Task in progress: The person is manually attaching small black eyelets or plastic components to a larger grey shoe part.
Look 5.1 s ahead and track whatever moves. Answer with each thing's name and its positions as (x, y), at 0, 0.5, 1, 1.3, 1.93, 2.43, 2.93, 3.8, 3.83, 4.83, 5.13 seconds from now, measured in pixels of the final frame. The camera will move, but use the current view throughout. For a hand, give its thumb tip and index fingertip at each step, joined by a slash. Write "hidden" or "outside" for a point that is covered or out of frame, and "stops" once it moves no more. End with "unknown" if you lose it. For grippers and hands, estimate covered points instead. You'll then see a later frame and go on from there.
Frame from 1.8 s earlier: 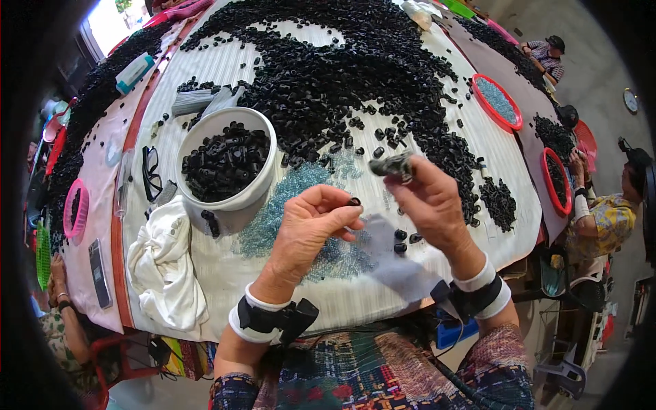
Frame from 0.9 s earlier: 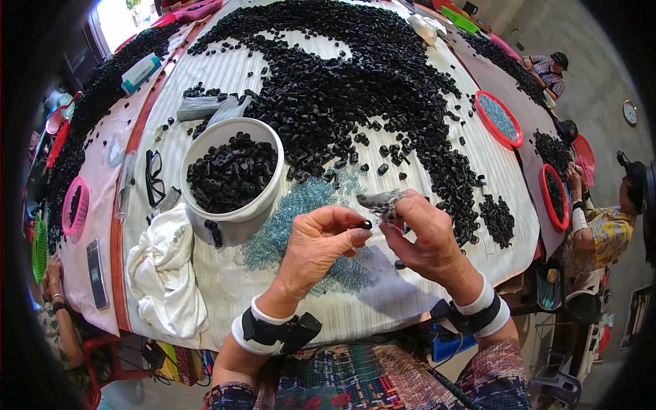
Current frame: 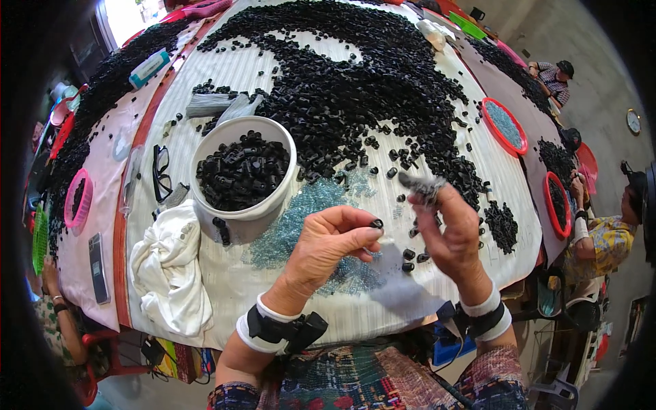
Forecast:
grey frayed fabric piece: (421, 187) (415, 178) (397, 186) (400, 179) (391, 201) (384, 206) (375, 207) (376, 213) (376, 213) (413, 231) (400, 227)
small black plastic eyelet: (376, 223) (367, 220) (370, 223) (372, 223) (372, 222) (372, 221) (366, 220) (371, 227) (371, 226) (250, 158) hidden
left hand: (371, 231)/(372, 221) (361, 227)/(362, 215) (366, 230)/(366, 219) (369, 231)/(367, 221) (371, 228)/(370, 220) (371, 228)/(370, 222) (364, 226)/(364, 222) (367, 227)/(369, 229) (368, 227)/(370, 228) (240, 160)/(246, 160) (239, 162)/(249, 155)
right hand: (422, 207)/(418, 195) (418, 190)/(422, 188) (404, 196)/(405, 192) (399, 200)/(402, 186) (386, 217)/(393, 211) (387, 224)/(390, 216) (378, 230)/(381, 217) (370, 238)/(381, 228) (371, 238)/(382, 228) (420, 249)/(422, 240) (407, 251)/(407, 234)

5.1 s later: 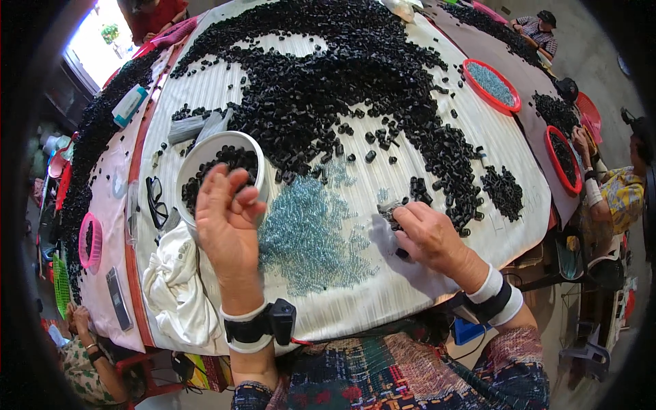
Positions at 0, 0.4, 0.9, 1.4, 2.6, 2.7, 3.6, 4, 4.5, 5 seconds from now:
grey frayed fabric piece: (390, 211) (337, 223) (391, 174) (371, 188) (370, 200) (369, 202) (421, 181) (404, 191) (390, 190) (376, 186)
small black plastic eyelet: hidden hidden (339, 212) (343, 210) (354, 216) (355, 217) (349, 212) (348, 214) (349, 213) (355, 215)
left hand: (211, 179)/(221, 170) (353, 238)/(352, 226) (334, 216)/(337, 209) (341, 218)/(341, 208) (354, 224)/(352, 214) (354, 224)/(354, 215) (348, 221)/(347, 211) (347, 221)/(345, 212) (349, 221)/(346, 211) (353, 224)/(352, 214)
right hand: (402, 235)/(397, 217) (353, 248)/(331, 219) (404, 188)/(399, 180) (390, 201)/(380, 192) (377, 221)/(371, 211) (379, 221)/(371, 210) (431, 193)/(429, 184) (417, 199)/(411, 195) (409, 202)/(402, 197) (370, 209)/(370, 195)

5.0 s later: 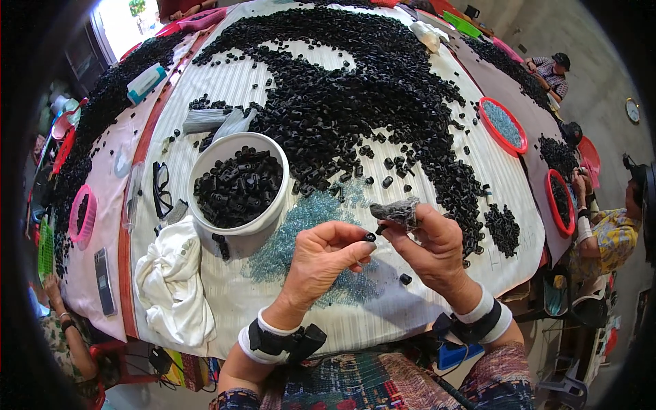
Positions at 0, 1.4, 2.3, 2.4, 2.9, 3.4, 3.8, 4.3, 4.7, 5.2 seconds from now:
grey frayed fabric piece: (396, 212) (375, 222) (364, 224) (365, 224) (376, 227) (372, 227) (367, 229) (363, 232) (371, 223) (383, 217)
left hand: (368, 245)/(366, 235) (364, 239)/(364, 234) (354, 237)/(360, 236) (355, 239)/(360, 238) (363, 240)/(368, 238) (366, 242)/(368, 242) (358, 243)/(362, 243) (359, 244)/(361, 244) (365, 245)/(365, 243) (366, 245)/(365, 237)
right hand: (387, 234)/(389, 220) (379, 238)/(381, 232) (357, 254)/(367, 237) (358, 255)/(368, 239) (370, 254)/(382, 240) (369, 254)/(378, 240) (357, 257)/(376, 245) (356, 256)/(374, 247) (369, 235)/(375, 232) (378, 234)/(376, 224)

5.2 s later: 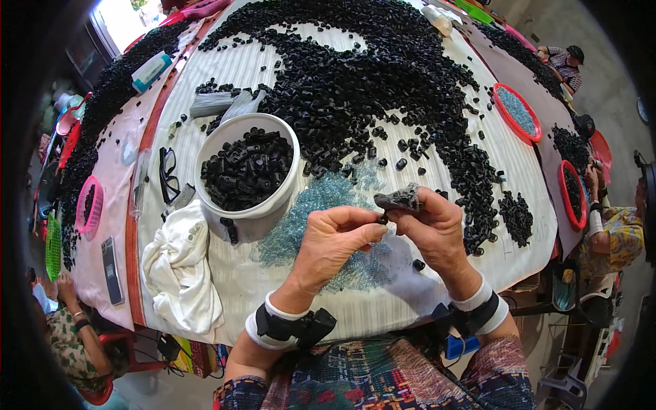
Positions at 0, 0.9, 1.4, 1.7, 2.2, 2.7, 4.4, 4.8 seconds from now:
grey frayed fabric piece: (398, 200) (388, 209) (380, 203) (378, 209) (379, 216) (412, 179) (380, 215) (380, 208)
small black plastic eyelet: (382, 219) (380, 219) (372, 216) (369, 211) (363, 202) (357, 192) (356, 199) (362, 204)
left hand: (380, 229)/(379, 220) (378, 227)/(376, 224) (367, 219)/(370, 217) (371, 224)/(373, 222) (369, 228)/(374, 226) (349, 198)/(357, 196) (350, 202)/(354, 193) (359, 210)/(360, 199)
right hand: (393, 217)/(390, 207) (395, 223)/(396, 218) (367, 239)/(382, 217) (368, 235)/(383, 222) (366, 236)/(385, 229) (410, 209)/(417, 191) (396, 234)/(390, 219) (393, 230)/(386, 215)

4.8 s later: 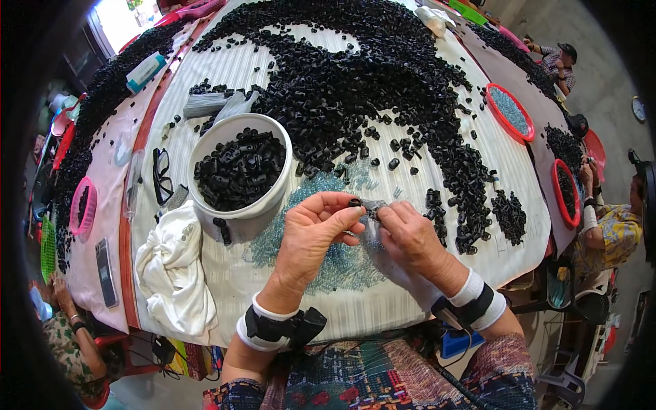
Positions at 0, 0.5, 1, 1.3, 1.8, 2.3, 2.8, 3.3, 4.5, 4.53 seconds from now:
grey frayed fabric piece: (373, 208) (368, 201) (383, 199) (382, 198) (378, 197) (376, 201) (380, 211) (411, 161) (391, 201) (392, 201)
small black plastic eyelet: (355, 204) (350, 197) (364, 214) (360, 211) (365, 216) (367, 218) (372, 222) (369, 218) (375, 220) (374, 220)
left hand: (352, 209)/(353, 198) (347, 203)/(348, 193) (367, 222)/(366, 209) (364, 218)/(361, 209) (370, 226)/(365, 214) (370, 228)/(365, 217) (370, 228)/(370, 218) (367, 225)/(368, 215) (374, 227)/(374, 217) (374, 226)/(374, 217)
right hand: (386, 230)/(379, 215) (378, 221)/(373, 207) (391, 224)/(388, 209) (386, 220)/(386, 209) (385, 216)/(385, 206) (386, 222)/(382, 209) (394, 227)/(385, 216) (420, 171)/(415, 164) (386, 215)/(391, 210) (386, 216)/(391, 211)

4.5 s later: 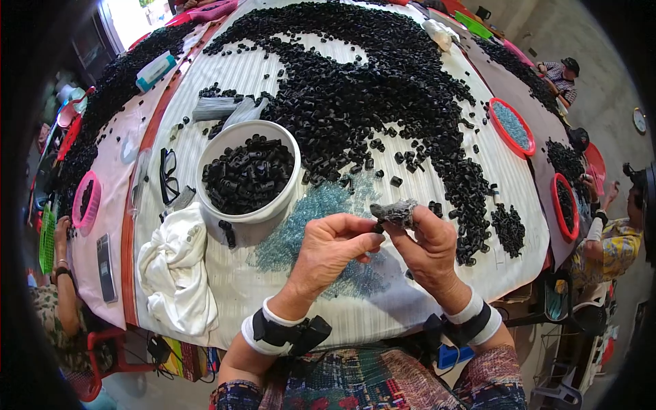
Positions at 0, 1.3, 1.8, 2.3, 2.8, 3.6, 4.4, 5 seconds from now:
grey frayed fabric piece: (395, 212) (380, 220) (380, 230) (440, 185) (417, 219) (392, 172) (416, 180) (399, 188)
small black plastic eyelet: (377, 230) (373, 232) (358, 216) (341, 196) hidden hidden hidden hidden
left hand: (377, 236)/(377, 227) (369, 236)/(370, 233) (371, 238)/(376, 240) (340, 206)/(347, 200) (223, 170)/(237, 161) (347, 208)/(351, 206) (356, 219)/(359, 209) (363, 223)/(363, 215)
right hand: (389, 226)/(394, 222) (369, 247)/(384, 235) (369, 249)/(387, 245) (436, 206)/(440, 189) (429, 233)/(425, 224) (402, 185)/(399, 173) (422, 198)/(420, 188) (404, 211)/(403, 195)

